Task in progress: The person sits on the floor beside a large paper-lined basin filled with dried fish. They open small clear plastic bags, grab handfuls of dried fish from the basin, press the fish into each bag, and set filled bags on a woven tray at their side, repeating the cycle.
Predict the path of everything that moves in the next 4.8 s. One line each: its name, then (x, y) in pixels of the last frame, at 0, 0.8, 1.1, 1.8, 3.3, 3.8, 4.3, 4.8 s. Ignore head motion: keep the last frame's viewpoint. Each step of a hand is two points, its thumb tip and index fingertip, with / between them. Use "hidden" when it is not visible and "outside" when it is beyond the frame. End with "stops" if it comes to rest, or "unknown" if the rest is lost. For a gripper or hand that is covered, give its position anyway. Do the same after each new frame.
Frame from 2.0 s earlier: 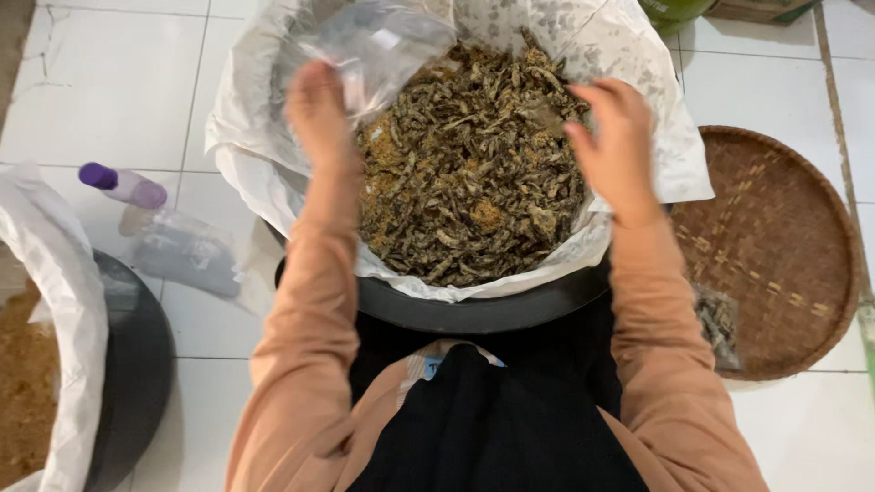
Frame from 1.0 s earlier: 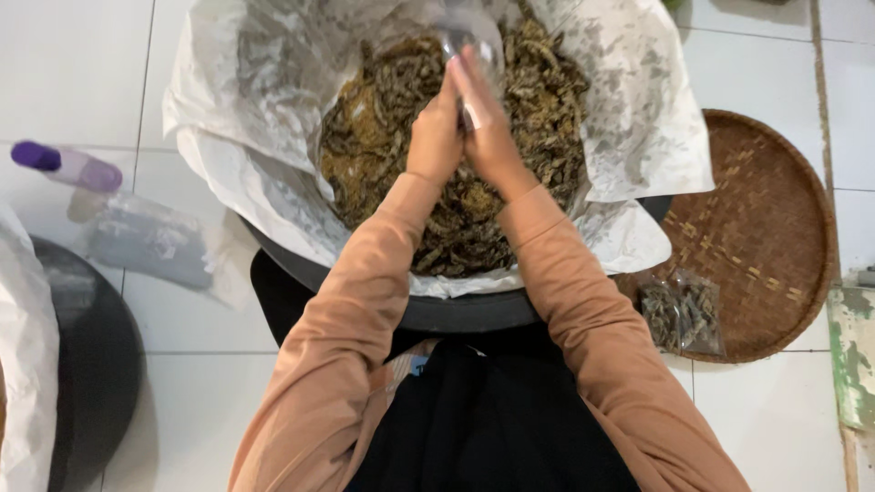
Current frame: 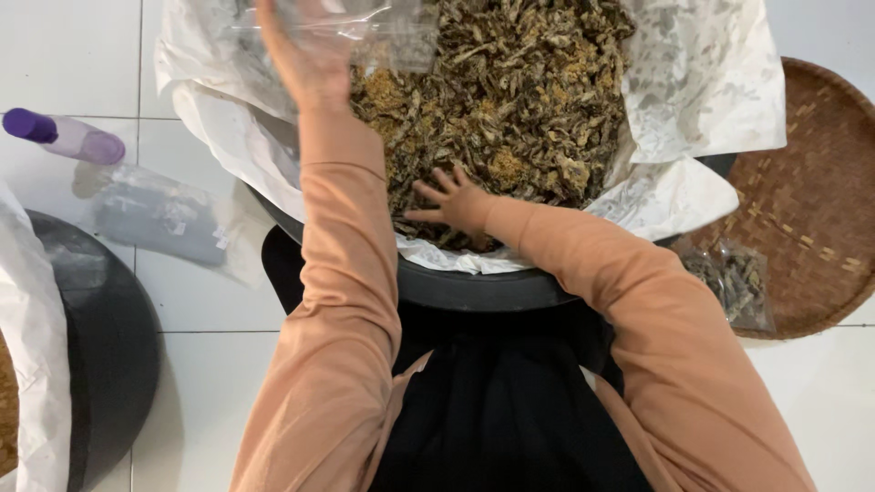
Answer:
clear plastic bag: (358, 30) (410, 26) (422, 38) (434, 61) (404, 40) (431, 33) (374, 17) (381, 3)
handful of dried fish: hidden (447, 127) (534, 20) (506, 54) (387, 22) (414, 39) (381, 29) (363, 38)
left hand: (264, 3)/outside (323, 13)/(351, 11) (340, 26)/(368, 30) (357, 28)/(382, 33) (291, 23)/outside outside (318, 27)/outside (299, 11)/outside
right hand: (479, 242)/(405, 212) (440, 152)/(424, 119) (526, 38)/outside (487, 83)/(487, 35) (456, 87)/(440, 66) (449, 92)/(439, 79) (477, 58)/(466, 47) (445, 190)/(386, 126)

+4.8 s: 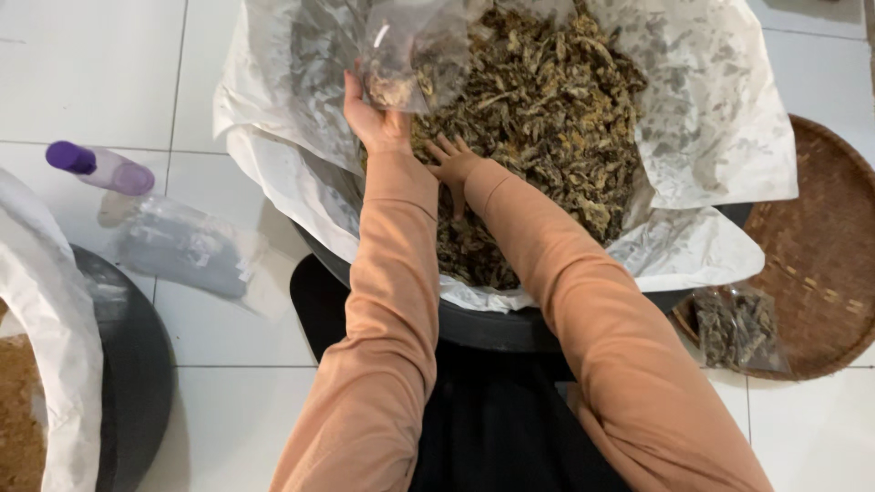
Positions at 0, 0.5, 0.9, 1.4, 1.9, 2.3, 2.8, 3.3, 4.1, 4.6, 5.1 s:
clear plastic bag: (414, 57) (421, 62) (432, 55) (477, 70) (466, 69) (478, 74) (470, 76) (483, 80) (435, 59) (474, 68) (501, 82)
handful of dried fish: (395, 87) (400, 86) (413, 85) (452, 94) (442, 96) (436, 91) hidden hidden hidden hidden hidden
handful of dried fish: hidden hidden (483, 158) (547, 60) (547, 63) (528, 64) hidden hidden hidden hidden hidden
left hand: (339, 62)/(353, 38) (346, 62)/(360, 40) (365, 74)/(380, 49) (412, 85)/(431, 57) (399, 90)/(414, 61) (404, 83)/(421, 55) (408, 65)/(427, 53) (421, 65)/(442, 52) (373, 61)/(392, 45) (425, 62)/(450, 51) (464, 67)/(492, 60)
right hand: (464, 228)/(408, 166) (480, 206)/(455, 179) (490, 172)/(467, 158) (519, 71)/(536, 47) (521, 79)/(558, 49) (536, 78)/(552, 62) (519, 91)/(507, 76) (501, 109)/(506, 103) (543, 78)/(562, 47) (519, 105)/(495, 91) (525, 113)/(516, 86)

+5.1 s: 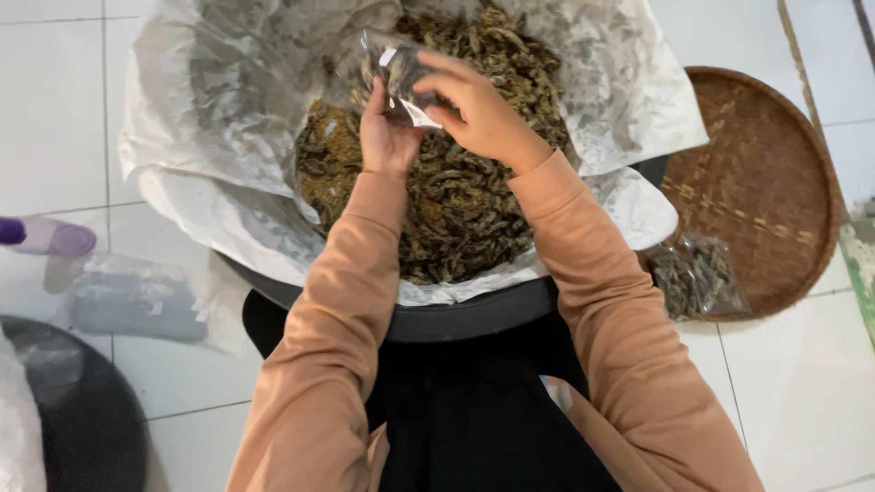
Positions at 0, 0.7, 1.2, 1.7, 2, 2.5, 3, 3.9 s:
clear plastic bag: (401, 82) (734, 220) (689, 270) (698, 283) stops
clear plastic bag: hidden hidden (137, 297) (145, 295) (147, 123) (383, 40) (364, 72) (396, 76)
left hand: (375, 75)/(402, 63) (167, 252)/(135, 243) (207, 285)/(201, 298) (83, 287)/(65, 308) (173, 164)/(86, 129) (323, 59)/(344, 57) (375, 66)/(359, 62) (409, 94)/(389, 55)
right hand: (435, 108)/(419, 83) (700, 262)/(736, 238) (734, 259)/(742, 251) (592, 97)/(592, 84) (421, 97)/(415, 70) (495, 39)/(498, 27) (410, 125)/(387, 91) (428, 101)/(427, 51)

